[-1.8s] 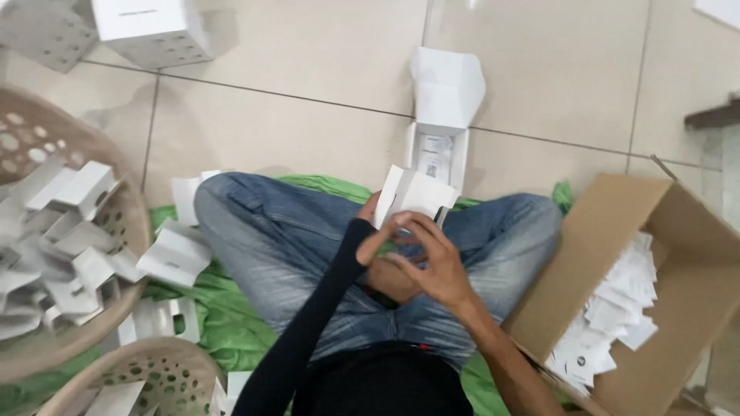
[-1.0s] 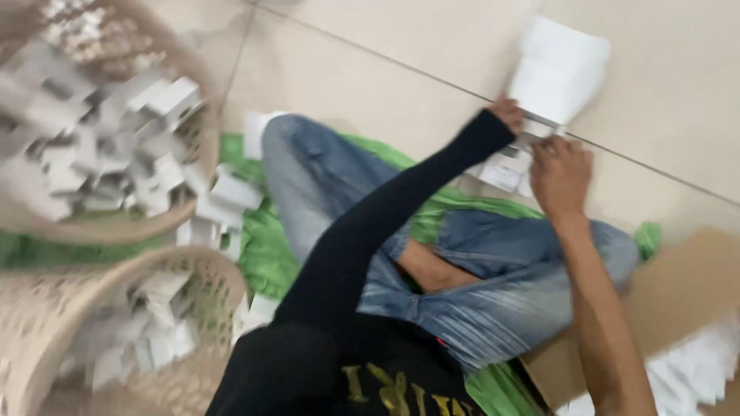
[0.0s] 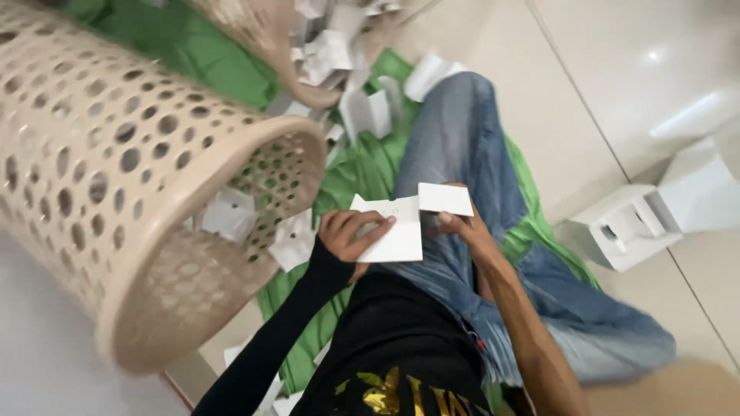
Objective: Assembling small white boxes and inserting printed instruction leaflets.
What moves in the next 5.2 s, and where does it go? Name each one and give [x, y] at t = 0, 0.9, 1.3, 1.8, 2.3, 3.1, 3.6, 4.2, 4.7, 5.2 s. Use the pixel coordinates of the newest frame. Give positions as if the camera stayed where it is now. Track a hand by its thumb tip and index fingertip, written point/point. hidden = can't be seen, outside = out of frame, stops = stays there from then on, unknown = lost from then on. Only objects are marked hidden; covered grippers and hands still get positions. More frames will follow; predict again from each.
small white product box: [647, 216] [647, 216] [647, 216] [695, 198] [675, 223] [618, 232] [634, 228] hidden hidden hidden
white cardboard insert with round hole: [402, 224] [665, 261] [697, 216] [686, 212] [661, 234] hidden hidden hidden hidden hidden
left hand: [372, 252]/[390, 219] [612, 249]/[639, 208] [655, 218]/[681, 153] [707, 174]/outside [656, 215]/[715, 178] [585, 247]/[597, 208] [591, 241]/[632, 206] outside outside outside
right hand: [439, 212]/[438, 189] [660, 299]/[703, 253] [679, 238]/outside outside [700, 246]/outside [621, 278]/[647, 261] [624, 278]/[670, 256] [710, 257]/outside [689, 240]/[698, 229] [710, 229]/[712, 221]

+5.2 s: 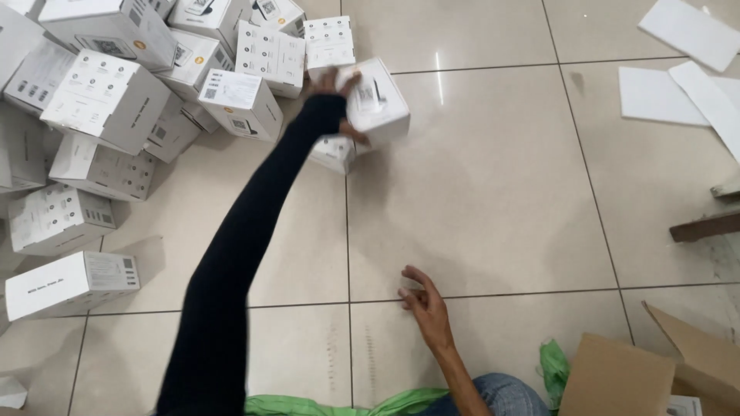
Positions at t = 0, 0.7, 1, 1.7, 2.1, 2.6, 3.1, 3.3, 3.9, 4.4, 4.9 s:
small white product box: [375, 102] [370, 363] [381, 367] [333, 325] stops
printed instruction leaflets: hidden hidden hidden hidden hidden [634, 405] [541, 359] [532, 353] [575, 412] [499, 415] [458, 400]
left hand: [363, 147]/[355, 74] outside/[355, 392] [351, 403]/[359, 367] outside/[296, 377] outside outside outside/[609, 387] [599, 410]/[581, 381] outside outside outside
right hand: [400, 292]/[401, 275] outside/[389, 395] outside/[395, 415] outside/[352, 401] outside outside outside outside outside outside outside

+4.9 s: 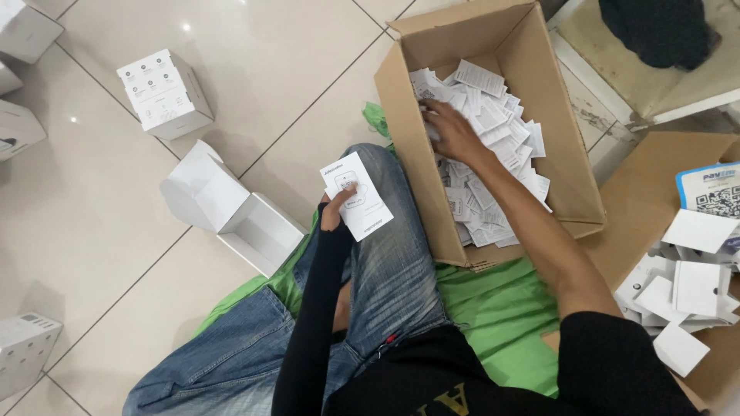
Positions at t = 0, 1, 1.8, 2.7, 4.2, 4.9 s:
folded white cardboard insert: outside outside outside [267, 291] [266, 223] [266, 223]
white cardboard insert with round hole: hidden hidden outside outside outside [321, 280]
printed instruction leaflets: [356, 195] [274, 245] [278, 249] [278, 249] hidden hidden
left hand: [351, 187]/[353, 179] [265, 265]/[238, 254] outside [252, 299]/[242, 285] outside [285, 355]/[266, 311]
right hand: [426, 137]/[420, 114] [246, 250]/[229, 243] outside [269, 274]/[253, 262] outside [321, 298]/[281, 269]

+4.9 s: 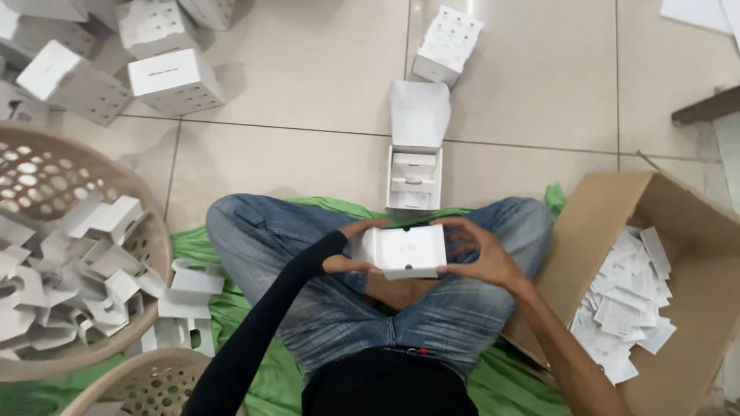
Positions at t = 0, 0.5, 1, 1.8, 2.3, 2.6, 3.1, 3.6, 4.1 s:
small white product box: [416, 153] [416, 153] [416, 153] [414, 157] [429, 183] [430, 178] [403, 187] [410, 171] [411, 158]
white cardboard insert with round hole: [407, 251] [413, 165] [407, 175] [407, 175] [421, 192] [422, 192] hidden hidden hidden
left hand: [376, 273]/[388, 233] [395, 175]/[392, 132] [393, 99]/[370, 86] [399, 130]/[393, 117] [406, 175]/[404, 141] [407, 176]/[404, 139] [391, 187]/[371, 159] [387, 207]/[377, 177] [389, 188]/[385, 147]
right hand: [441, 269]/[437, 222] [440, 177]/[439, 134] [433, 110]/[449, 85] [444, 138]/[458, 113] [449, 173]/[448, 149] [448, 171]/[451, 143] [432, 174]/[439, 152] [428, 206]/[437, 179] [434, 188]/[437, 161]

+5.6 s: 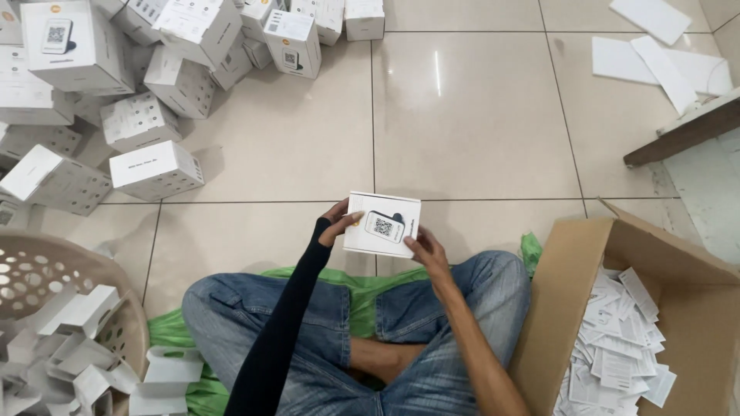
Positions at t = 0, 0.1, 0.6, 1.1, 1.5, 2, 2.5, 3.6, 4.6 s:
small white product box: [382, 224] [380, 232] [378, 254] [359, 220] stops
printed instruction leaflets: hidden hidden hidden hidden hidden [627, 267] [519, 252] [513, 295] [371, 267]
left hand: [359, 215]/[354, 195] [363, 209]/[362, 198] [335, 195]/[347, 191] [345, 247]/[320, 221] [487, 268]/[487, 232] [611, 288]/[602, 247] [526, 262]/[527, 250] [521, 291]/[516, 285] [365, 264]/[361, 251]
right hand: [408, 239]/[414, 227] [398, 256]/[402, 247] [388, 270]/[379, 244] [411, 272]/[406, 249] [664, 346]/[672, 333] [675, 289]/[669, 269] [623, 301]/[636, 290] [599, 266]/[605, 258] [473, 260]/[480, 258]

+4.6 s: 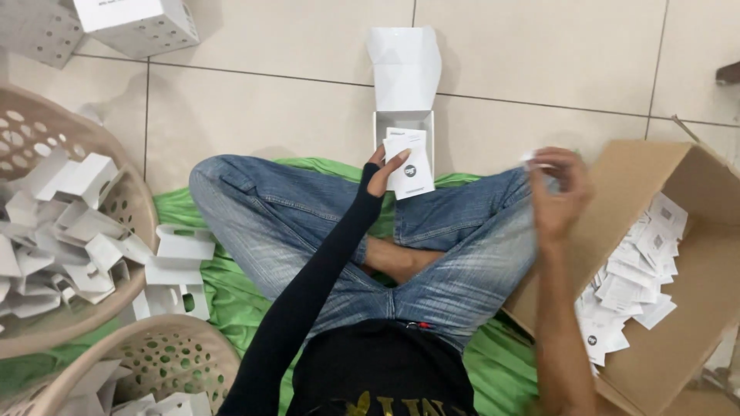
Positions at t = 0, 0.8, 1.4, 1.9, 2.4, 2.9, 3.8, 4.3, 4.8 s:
folded white cardboard insert: [180, 254] [71, 275] [263, 230] [399, 236] [395, 150] [402, 149] [387, 143] stops
white cardboard insert with round hole: hidden hidden hidden hidden hidden hidden hidden [283, 268] [383, 227]
printed instruction leaflets: [408, 162] [382, 157] [382, 157] [382, 157] hidden hidden hidden hidden hidden
left hand: [404, 155]/[401, 142] [163, 263]/[118, 266] [302, 235]/[273, 203] [383, 206]/[399, 182] [346, 139]/[346, 108] [396, 154]/[402, 126] [94, 375]/[85, 370] [202, 270]/[212, 239] [357, 238]/[360, 173]
right hand: [530, 163]/[541, 160] [120, 258]/[89, 210] [284, 225]/[280, 184] [416, 203]/[407, 180] [411, 143]/[409, 122] [378, 136]/[376, 134] [157, 335]/[143, 333] [311, 270]/[307, 259] [418, 242]/[409, 179]

